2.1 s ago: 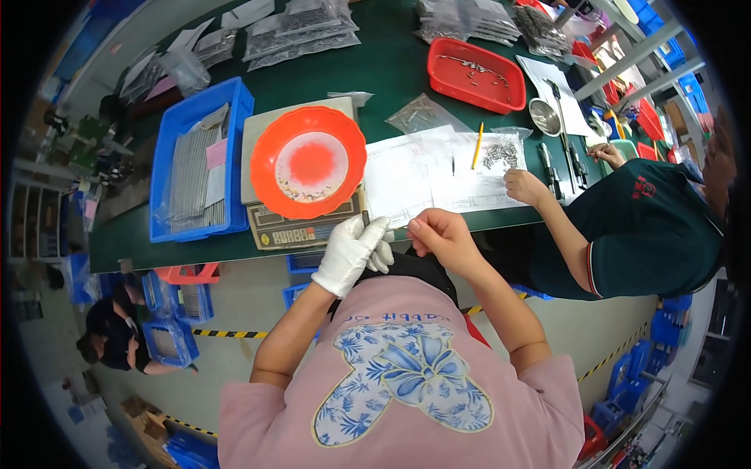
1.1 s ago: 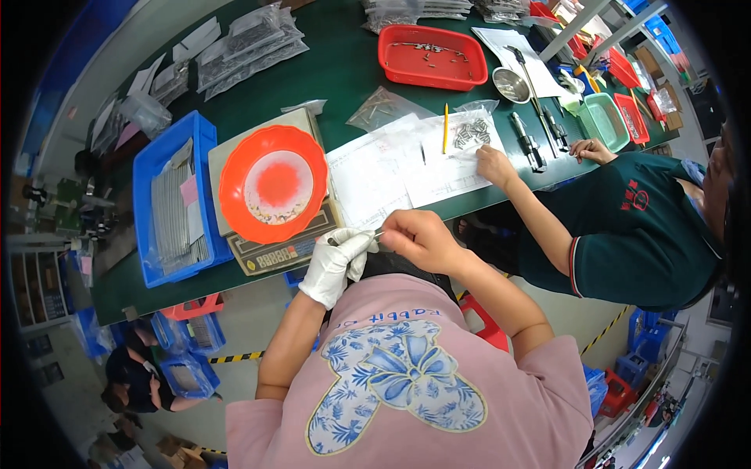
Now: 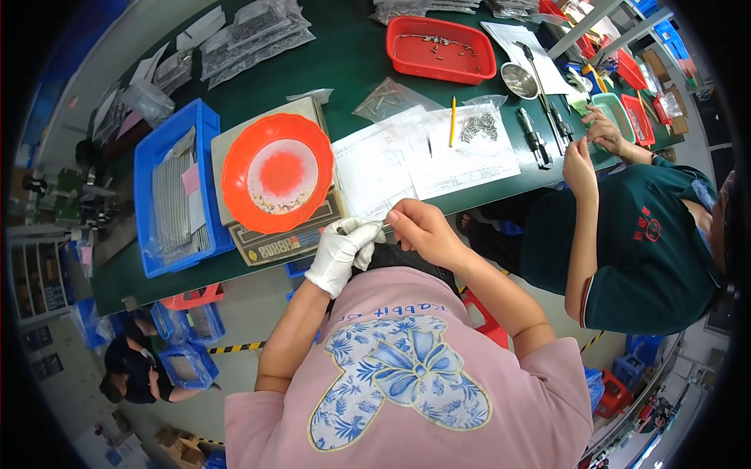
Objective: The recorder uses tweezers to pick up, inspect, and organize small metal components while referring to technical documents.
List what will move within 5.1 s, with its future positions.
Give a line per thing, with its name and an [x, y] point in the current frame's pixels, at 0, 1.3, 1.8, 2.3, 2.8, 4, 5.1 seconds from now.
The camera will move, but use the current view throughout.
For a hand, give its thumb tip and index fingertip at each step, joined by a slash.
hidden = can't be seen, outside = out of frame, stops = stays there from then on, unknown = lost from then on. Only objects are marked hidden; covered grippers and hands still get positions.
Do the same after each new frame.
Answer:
dark metal tweezers: [341, 232] [311, 269] [331, 260] hidden hidden [335, 220] [324, 256]
small metal pin: hidden hidden hidden hidden hidden [392, 207] [370, 256]
left hand: [374, 225]/[376, 235] [326, 260]/[338, 267] [345, 254]/[360, 261] [349, 257]/[358, 262] [345, 254]/[352, 264] [353, 216]/[356, 225] [344, 255]/[348, 266]
right hand: [391, 222]/[389, 228] [447, 165]/[456, 171] [456, 152]/[466, 161] [471, 81]/[478, 86] [466, 152]/[472, 146] [404, 210]/[404, 202] [383, 258]/[387, 252]

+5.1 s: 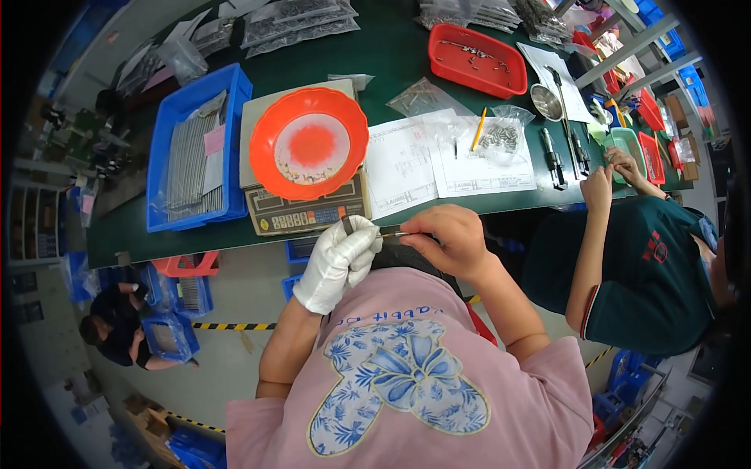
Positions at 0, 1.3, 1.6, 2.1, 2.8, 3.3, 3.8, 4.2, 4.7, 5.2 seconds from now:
dark metal tweezers: [349, 226] hidden [377, 233] hidden hidden hidden [352, 204] [361, 227] [370, 225] [378, 252]
small metal pin: [395, 233] hidden [404, 213] [413, 199] hidden hidden [392, 215] [391, 222] [399, 229] [405, 229]
left hand: [369, 227]/[371, 240] [399, 216]/[402, 207] [398, 225]/[391, 204] [389, 205]/[394, 191] [395, 216]/[394, 207] [390, 207]/[396, 201] [362, 214]/[370, 209] [374, 229]/[383, 211] [374, 243]/[376, 207] [370, 235]/[378, 212]
right hand: [407, 238]/[413, 231] [421, 206]/[436, 221] [426, 189]/[439, 210] [429, 183]/[442, 203] [422, 177]/[436, 196] [428, 195]/[435, 207] [405, 225]/[412, 217] [413, 216]/[420, 235] [418, 221]/[427, 235] [419, 218]/[429, 237]

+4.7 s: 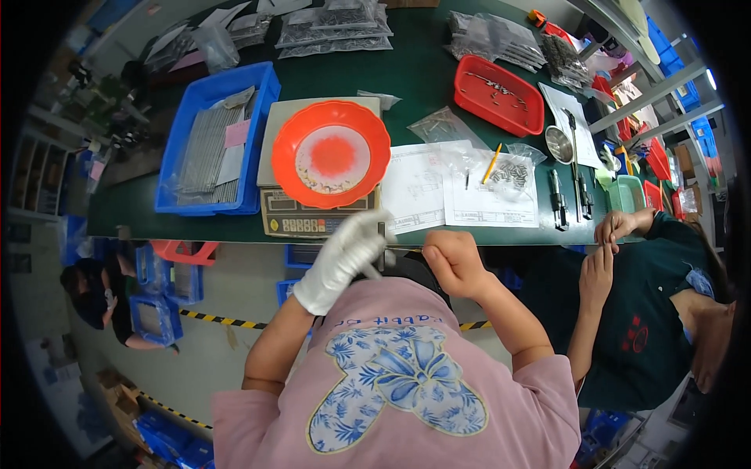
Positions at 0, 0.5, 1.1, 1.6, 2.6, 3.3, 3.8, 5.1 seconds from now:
dark metal tweezers: [381, 240] [387, 266] [384, 234] [378, 234] [377, 254] [381, 248] [383, 243] [372, 224]
small metal pin: [408, 249] [414, 249] hidden hidden [406, 235] [407, 231] hidden [411, 235]
left hand: [384, 258]/[390, 224] [382, 249]/[392, 229] [381, 258]/[397, 233] [373, 248]/[385, 212] [375, 242]/[389, 230] [382, 250]/[393, 234] [381, 235]/[383, 214] [380, 236]/[381, 228]
right hand: [428, 244]/[433, 258] [429, 240]/[435, 259] [434, 235]/[438, 250] [429, 226]/[436, 251] [420, 228]/[428, 249] [421, 228]/[425, 247] [424, 223]/[428, 246] [417, 245]/[426, 238]

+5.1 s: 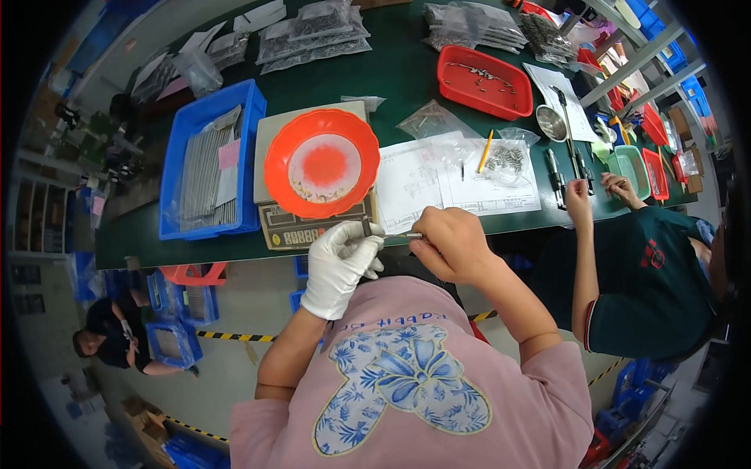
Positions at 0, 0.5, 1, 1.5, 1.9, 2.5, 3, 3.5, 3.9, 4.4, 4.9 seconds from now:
dark metal tweezers: [367, 229] [369, 231] [370, 234] [372, 237] [364, 235] [352, 231] [343, 257] [343, 242] [346, 233] [356, 242] [357, 246]
small metal pin: [407, 236] [396, 242] [410, 254] [400, 252] [400, 247] [402, 241] [390, 247] [385, 249] [384, 241] [392, 246] [398, 245]
left hand: [377, 240]/[377, 232] [378, 246]/[376, 230] [393, 261]/[395, 251] [378, 254]/[390, 239] [387, 252]/[385, 245] [367, 221]/[379, 235] [364, 239]/[358, 248] [366, 238]/[364, 245] [362, 228]/[371, 245] [374, 238]/[378, 257] [379, 244]/[383, 260]
right hand: [415, 244]/[423, 236] [413, 255]/[426, 255] [418, 262]/[433, 265] [412, 259]/[422, 254] [414, 246]/[421, 267] [390, 243]/[359, 236] [414, 239]/[411, 268] [395, 254]/[403, 258] [401, 251]/[400, 244] [403, 249]/[405, 249] [405, 248]/[407, 245]

